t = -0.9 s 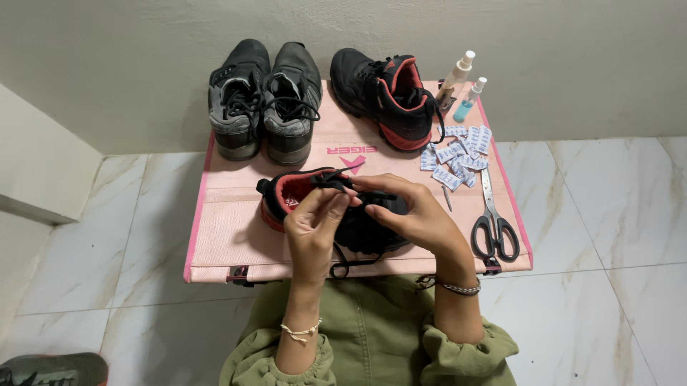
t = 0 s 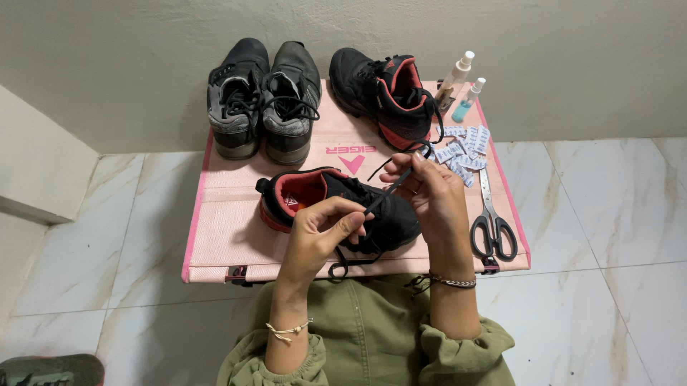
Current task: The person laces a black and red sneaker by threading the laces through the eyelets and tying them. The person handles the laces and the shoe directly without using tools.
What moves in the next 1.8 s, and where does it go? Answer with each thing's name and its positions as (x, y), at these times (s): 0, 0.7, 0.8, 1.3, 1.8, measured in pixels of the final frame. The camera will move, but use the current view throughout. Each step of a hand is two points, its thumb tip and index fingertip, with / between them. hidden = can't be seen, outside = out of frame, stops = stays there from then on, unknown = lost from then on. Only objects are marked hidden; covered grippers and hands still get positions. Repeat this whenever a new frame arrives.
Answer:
black shoelace: (384, 195) (373, 190) (373, 187) (384, 190) (422, 223)
left hand: (363, 215)/(368, 213) (329, 212)/(337, 215) (318, 209)/(326, 213) (335, 203)/(337, 202) (416, 254)/(428, 231)
right hand: (417, 156)/(395, 156) (437, 151)/(410, 139) (438, 151)/(411, 139) (463, 148)/(451, 126) (454, 154)/(444, 163)

